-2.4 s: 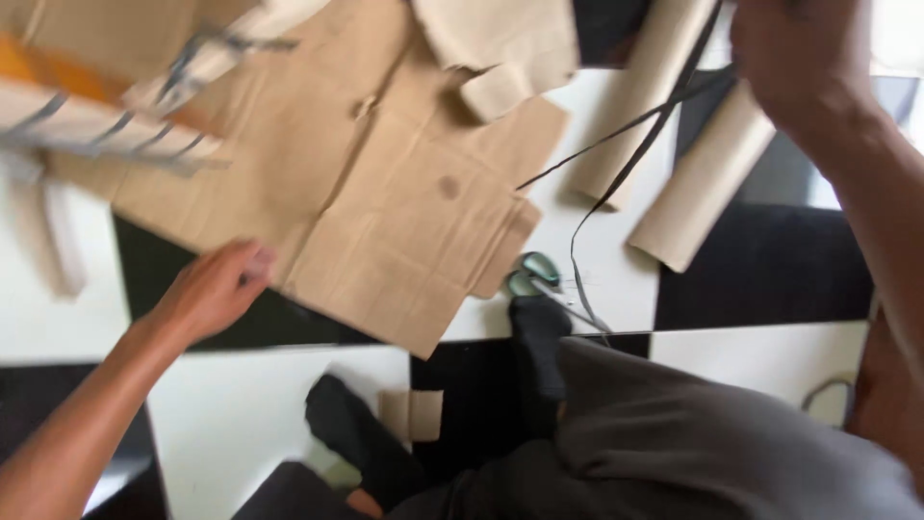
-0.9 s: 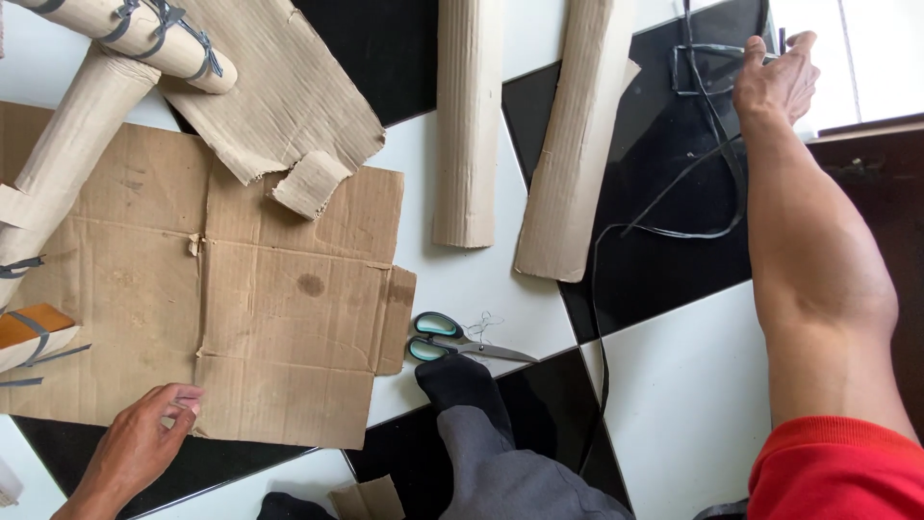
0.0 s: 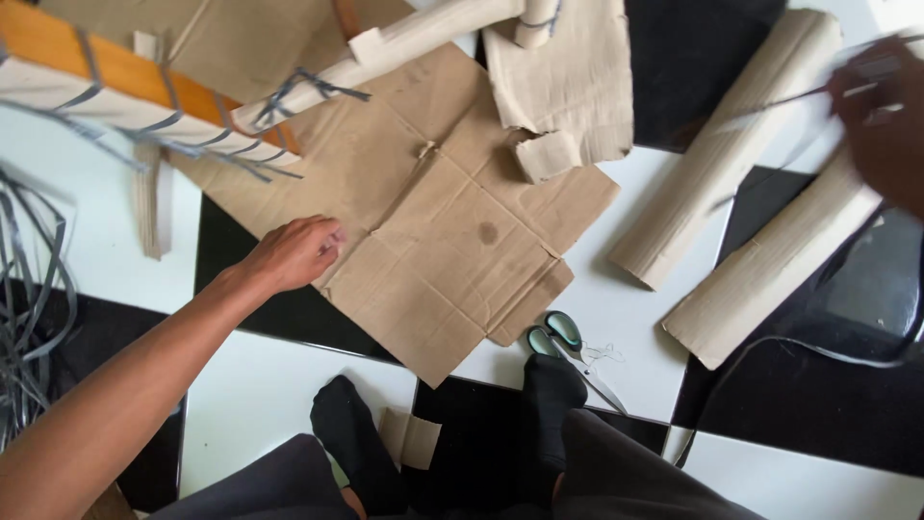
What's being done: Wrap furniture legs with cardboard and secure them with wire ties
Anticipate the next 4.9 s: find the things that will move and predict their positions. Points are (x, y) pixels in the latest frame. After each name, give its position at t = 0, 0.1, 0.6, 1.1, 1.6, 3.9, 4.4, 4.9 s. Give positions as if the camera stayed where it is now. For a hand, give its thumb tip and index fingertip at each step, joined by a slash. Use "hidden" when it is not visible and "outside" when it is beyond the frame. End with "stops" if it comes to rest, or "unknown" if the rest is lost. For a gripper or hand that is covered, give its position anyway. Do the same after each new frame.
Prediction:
short grey plastic tie: (787, 101) (782, 249) (516, 234) (468, 236) (461, 237) (563, 214) (546, 218) (487, 207)
short grey plastic tie: hidden hidden hidden hidden hidden (535, 159) (526, 166) (480, 89)
short grey plastic tie: hidden hidden (377, 164) (361, 152) (351, 158) (453, 173) stops
left hand: (328, 250)/(330, 249) (327, 245)/(329, 244) (329, 218)/(336, 213) (388, 206)/(390, 186) (363, 180)/(367, 187) unknown
right hand: (802, 108)/(811, 101) (669, 156)/(675, 147) (433, 179)/(445, 181) (377, 171)/(393, 179) (371, 163)/(382, 167) (530, 106)/(535, 106) (530, 110)/(529, 115) (487, 99)/(485, 106)

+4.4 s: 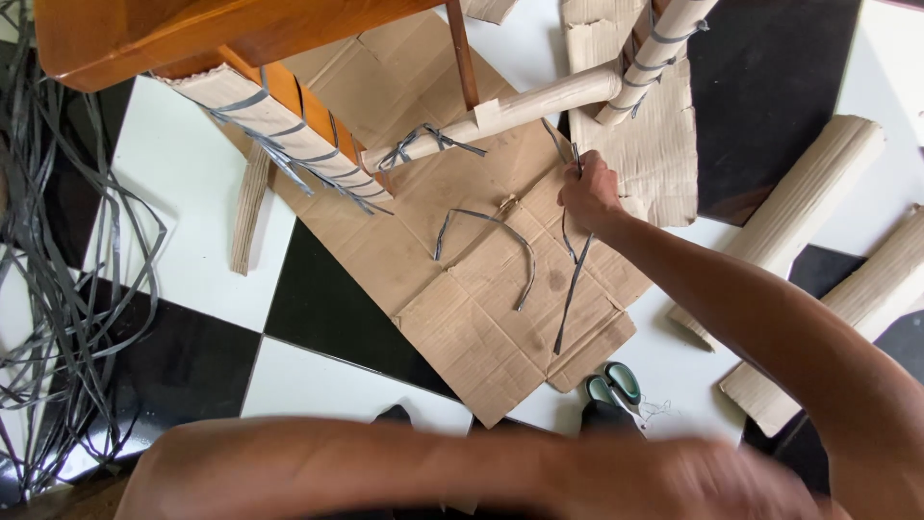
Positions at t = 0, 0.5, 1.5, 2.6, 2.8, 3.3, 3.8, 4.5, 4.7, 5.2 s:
short grey plastic tie: (580, 264) (527, 249) (498, 226) (571, 198) (565, 188) (559, 211) (555, 210) (565, 203) (565, 203) (586, 217)
short grey plastic tie: (564, 217) (529, 147) (515, 94) (536, 85) (526, 90) (515, 84) (517, 89) (528, 100) (533, 93) (529, 113)
left hand: (772, 516)/outside (515, 126)/(522, 102) (509, 103)/(507, 86) (522, 102)/(526, 103) (516, 105)/(524, 105) (530, 95)/(522, 94) (542, 108)/(532, 101) (502, 110)/(516, 104) (498, 120)/(533, 90) (524, 115)/(523, 96)
right hand: (573, 169)/(571, 172) (536, 156)/(533, 162) (530, 112)/(533, 138) (539, 90)/(539, 107) (536, 82)/(532, 96) (528, 113)/(532, 114) (542, 113)/(530, 113) (535, 109)/(539, 123) (534, 108)/(538, 121) (545, 113)/(551, 92)

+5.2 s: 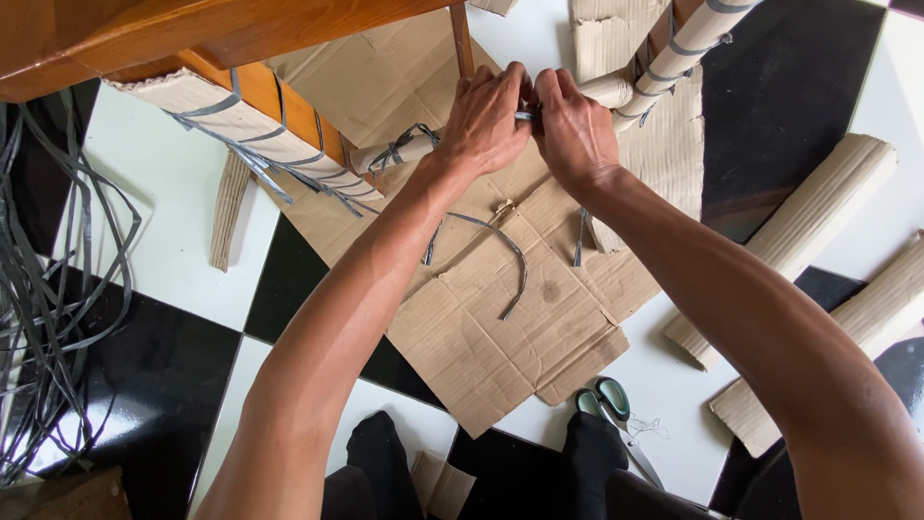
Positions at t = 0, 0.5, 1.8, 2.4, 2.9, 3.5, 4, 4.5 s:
short grey plastic tie: (582, 228) (574, 230) (578, 275) (560, 220) (542, 221) (552, 217) (552, 216) (560, 211)
short grey plastic tie: (525, 113) (521, 114) (514, 119) (522, 90) (519, 95) (509, 93) (520, 101) (528, 101)
left hand: (521, 113)/(521, 93) (527, 91)/(519, 72) (504, 96)/(503, 104) (519, 112)/(513, 116) (505, 99)/(503, 85) (530, 91)/(506, 89) (505, 113)/(514, 102) (505, 115)/(520, 108)
right hand: (543, 114)/(549, 92) (533, 120)/(540, 109) (538, 181)/(533, 179) (533, 104)/(527, 95) (525, 111)/(525, 114) (517, 126)/(517, 123) (532, 99)/(539, 106) (534, 97)/(535, 95)

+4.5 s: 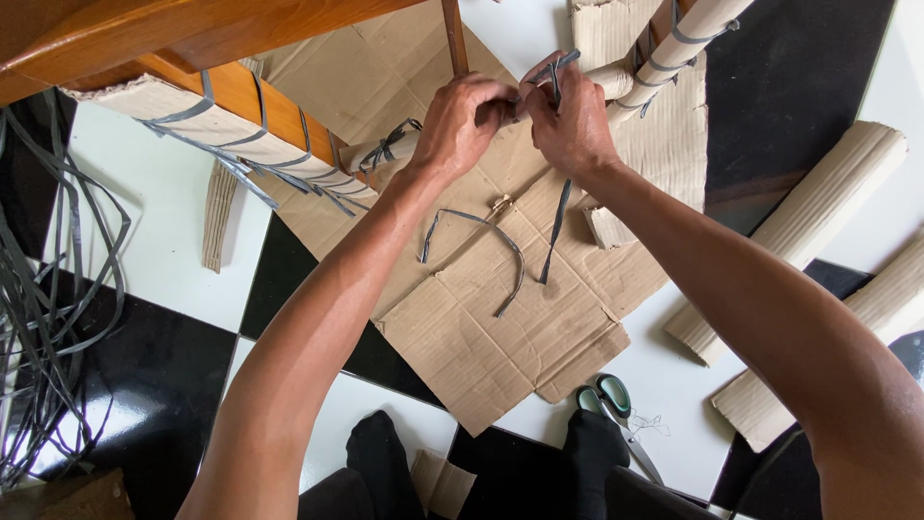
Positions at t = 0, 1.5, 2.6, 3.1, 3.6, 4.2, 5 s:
short grey plastic tie: (560, 209) (543, 215) (565, 210) (580, 186) (553, 204) (563, 191) (569, 192)
short grey plastic tie: (525, 95) (515, 103) (508, 108) (514, 108) stops
left hand: (502, 110)/(518, 102) (500, 97)/(493, 59) (504, 119)/(500, 121) (500, 125)/(496, 131) (569, 160)/(568, 147) (561, 153)/(563, 156) (551, 91)/(553, 94)
right hand: (532, 91)/(532, 89) (528, 114)/(522, 118) (512, 102)/(525, 110) (552, 64)/(549, 69) (592, 71)/(582, 106) (563, 88)/(553, 117) (555, 119)/(548, 126)

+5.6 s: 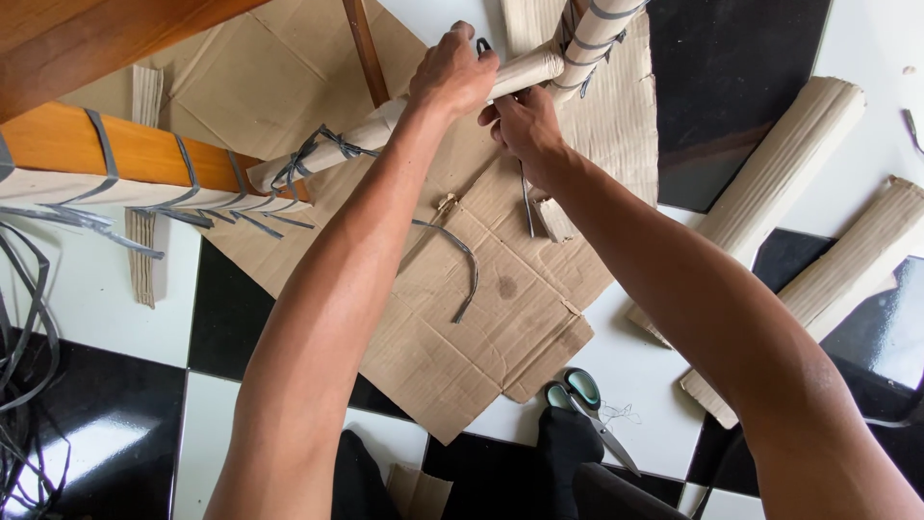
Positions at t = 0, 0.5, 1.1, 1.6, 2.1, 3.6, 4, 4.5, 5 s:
short grey plastic tie: (520, 159) (511, 101) (521, 80) (500, 59) (496, 43) (496, 58) (511, 70) (484, 81) (479, 85)
left hand: (488, 60)/(469, 30) (471, 42)/(463, 8) outside (486, 61)/(498, 44) (476, 60)/(493, 37) (483, 44)/(474, 52) (475, 50)/(464, 55) (461, 69)/(453, 66) (474, 61)/(466, 48)
right hand: (494, 93)/(483, 100) (519, 99)/(506, 124) (536, 106)/(526, 113) (503, 59)/(522, 64) (501, 33)/(503, 23) (488, 59)/(484, 42) (488, 56)/(492, 52) (494, 117)/(499, 120) (516, 90)/(513, 95)

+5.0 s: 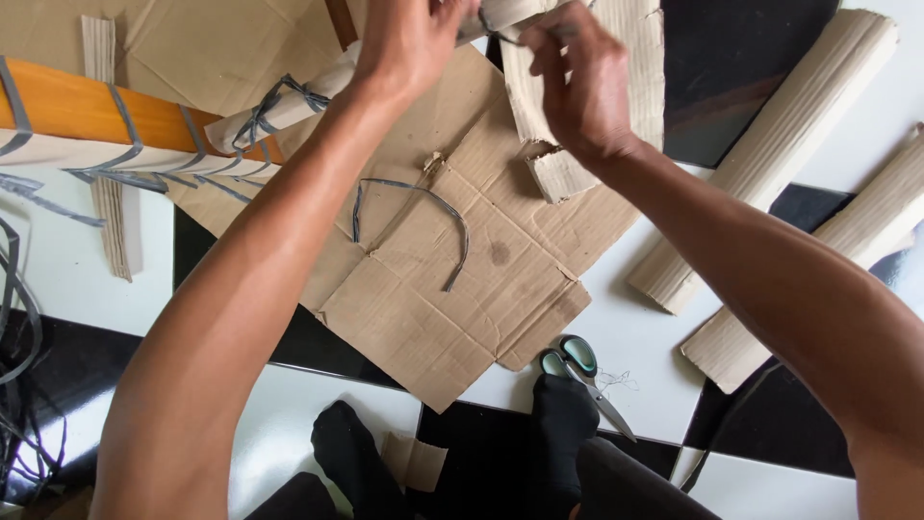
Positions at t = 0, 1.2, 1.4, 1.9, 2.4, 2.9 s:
short grey plastic tie: (494, 29) outside outside outside (512, 31) (521, 35)
left hand: outside outside outside (512, 3)/outside outside (503, 9)/outside
right hand: (535, 33)/(532, 39) (512, 11)/(504, 15) outside/(510, 22) outside outside (529, 9)/(539, 5)

